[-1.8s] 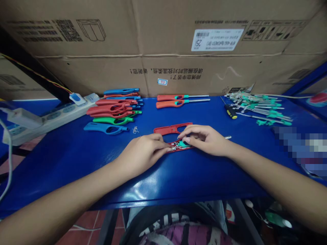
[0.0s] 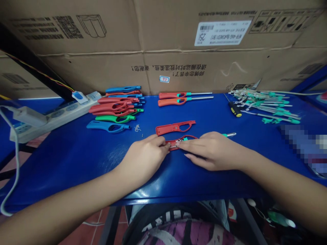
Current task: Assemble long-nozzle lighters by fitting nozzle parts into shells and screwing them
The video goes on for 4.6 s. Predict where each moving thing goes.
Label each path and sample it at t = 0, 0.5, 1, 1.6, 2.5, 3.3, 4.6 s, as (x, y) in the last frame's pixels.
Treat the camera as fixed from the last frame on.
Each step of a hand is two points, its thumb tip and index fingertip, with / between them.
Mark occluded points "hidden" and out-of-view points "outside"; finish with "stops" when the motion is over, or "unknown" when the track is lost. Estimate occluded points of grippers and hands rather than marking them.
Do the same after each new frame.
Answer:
red long-nozzle lighter body: (179, 144) (176, 146) (184, 141) stops
red lighter shell cover half: (175, 128) (175, 128) (175, 128) (175, 128) (175, 128) (175, 128) (180, 132)
left hand: (167, 151)/(165, 152) (165, 153)/(165, 153) (169, 148)/(172, 143) (173, 149)/(177, 145) (173, 148)/(176, 146) (172, 148)/(178, 143) (170, 139)/(176, 126)
right hand: (188, 157)/(177, 149) (189, 153)/(178, 147) (195, 130)/(188, 128) (192, 145)/(192, 143) (193, 143)/(192, 143) (196, 142)/(193, 144) (193, 127)/(193, 127)

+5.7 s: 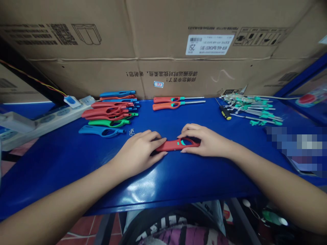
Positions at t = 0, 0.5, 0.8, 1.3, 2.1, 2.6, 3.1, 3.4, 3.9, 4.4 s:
red long-nozzle lighter body: (179, 146) (177, 144) (176, 143) (177, 140) (176, 139) (174, 147) (170, 138) (173, 140) (162, 158) (162, 161)
red lighter shell cover half: (174, 144) (173, 142) (172, 142) (173, 139) (172, 138) (172, 147) (167, 138) (170, 141) (156, 162) (156, 165)
left hand: (165, 152)/(167, 141) (165, 150)/(167, 139) (166, 148)/(165, 142) (167, 147)/(167, 133) (166, 147)/(163, 140) (171, 153)/(170, 144) (164, 145)/(162, 142) (167, 146)/(167, 144) (171, 144)/(173, 163) (171, 147)/(173, 168)
right hand: (182, 153)/(178, 140) (185, 147)/(181, 142) (184, 146)/(185, 144) (187, 137)/(187, 137) (185, 142)/(182, 137) (181, 146)/(179, 145) (197, 132)/(196, 126) (191, 135)/(189, 135) (187, 145)/(181, 144) (183, 149)/(180, 147)

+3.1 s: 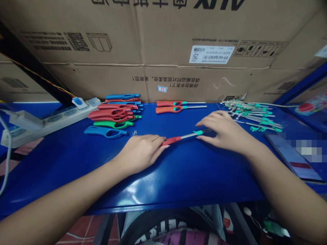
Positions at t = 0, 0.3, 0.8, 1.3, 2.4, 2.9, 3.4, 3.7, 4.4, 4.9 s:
red long-nozzle lighter body: (172, 141) (175, 143) (165, 159) (164, 162) (175, 146) (174, 152) (176, 143) (177, 141) (183, 149) (180, 155)
red lighter shell cover half: (170, 141) (172, 143) (159, 164) (158, 166) (173, 146) (173, 152) (172, 143) (172, 141) (179, 149) (178, 155)
black and yellow screwdriver: (226, 118) (226, 118) (226, 118) (226, 118) (226, 118) (226, 118) (226, 118) (224, 115) (221, 107) (161, 135)
left hand: (167, 147)/(164, 144) (170, 148)/(169, 146) (174, 147)/(174, 165) (174, 150)/(175, 170) (172, 153)/(173, 143) (172, 157)/(171, 149) (168, 152)/(168, 136) (165, 148)/(167, 138) (166, 156)/(173, 146) (163, 165)/(176, 150)
right hand: (199, 136)/(197, 129) (193, 139)/(190, 138) (189, 148)/(183, 147) (185, 152)/(181, 149) (184, 146)/(182, 142) (183, 151)/(180, 150) (191, 141)/(190, 139) (202, 120)/(202, 120) (213, 106)/(213, 103) (165, 130)/(164, 130)

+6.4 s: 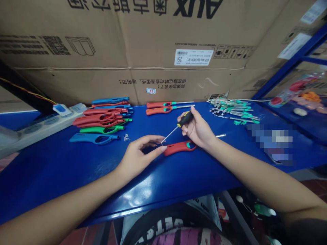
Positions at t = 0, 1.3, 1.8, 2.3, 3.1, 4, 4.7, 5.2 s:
red long-nozzle lighter body: (183, 146) (182, 147) (176, 149) (178, 147) (179, 148) (178, 148) (177, 149) (180, 149)
black and yellow screwdriver: (184, 121) (185, 121) (172, 126) (179, 125) (180, 125) (181, 127) (174, 127) (173, 128)
small metal screw: (162, 143) (165, 148) (168, 154) (168, 153) (166, 150) stops
left hand: (166, 148)/(164, 139) (165, 151)/(166, 152) (168, 158)/(171, 159) (171, 159)/(173, 153) (168, 157)/(171, 146) (168, 158)/(171, 147) (169, 158)/(171, 149) (169, 157)/(171, 150)
right hand: (192, 102)/(183, 115) (181, 117)/(185, 117) (165, 142)/(166, 112) (172, 134)/(178, 109) (172, 134)/(179, 110) (171, 136)/(176, 112) (171, 138)/(168, 110) (172, 136)/(163, 112)

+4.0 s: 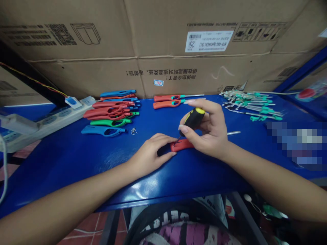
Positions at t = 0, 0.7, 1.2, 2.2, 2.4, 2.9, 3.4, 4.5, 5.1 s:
black and yellow screwdriver: (192, 121) (185, 121) (183, 122) (190, 124) (184, 120) (184, 122) (186, 123) (184, 123) (188, 121)
right hand: (179, 131)/(187, 104) (180, 134)/(178, 101) (181, 131)/(173, 104) (186, 130)/(177, 109) (188, 122)/(174, 104) (190, 122)/(173, 106) (179, 131)/(171, 109) (192, 121)/(174, 104) (182, 128)/(176, 107)

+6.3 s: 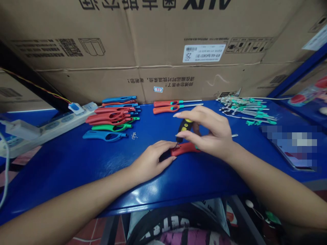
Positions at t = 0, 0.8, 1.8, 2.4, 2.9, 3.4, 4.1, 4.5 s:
red long-nozzle lighter body: (188, 148) (189, 148) (188, 148) (189, 149) (189, 148) (180, 147) (171, 99) (172, 107)
red lighter shell cover half: (185, 148) (186, 148) (185, 148) (185, 149) (185, 149) (175, 147) (168, 99) (169, 107)
black and yellow screwdriver: (184, 129) (184, 129) (187, 133) (186, 130) (186, 128) (233, 96) hidden hidden
left hand: (175, 158)/(180, 149) (175, 158)/(181, 148) (176, 158)/(180, 148) (176, 158)/(180, 149) (176, 158)/(180, 148) (164, 153)/(170, 142) (160, 103)/(159, 102) (165, 112)/(165, 109)
right hand: (180, 137)/(174, 119) (184, 130)/(174, 116) (183, 140)/(175, 122) (183, 135)/(175, 123) (179, 135)/(178, 128) (223, 94)/(224, 94) (218, 118)/(213, 113) (220, 119)/(215, 115)

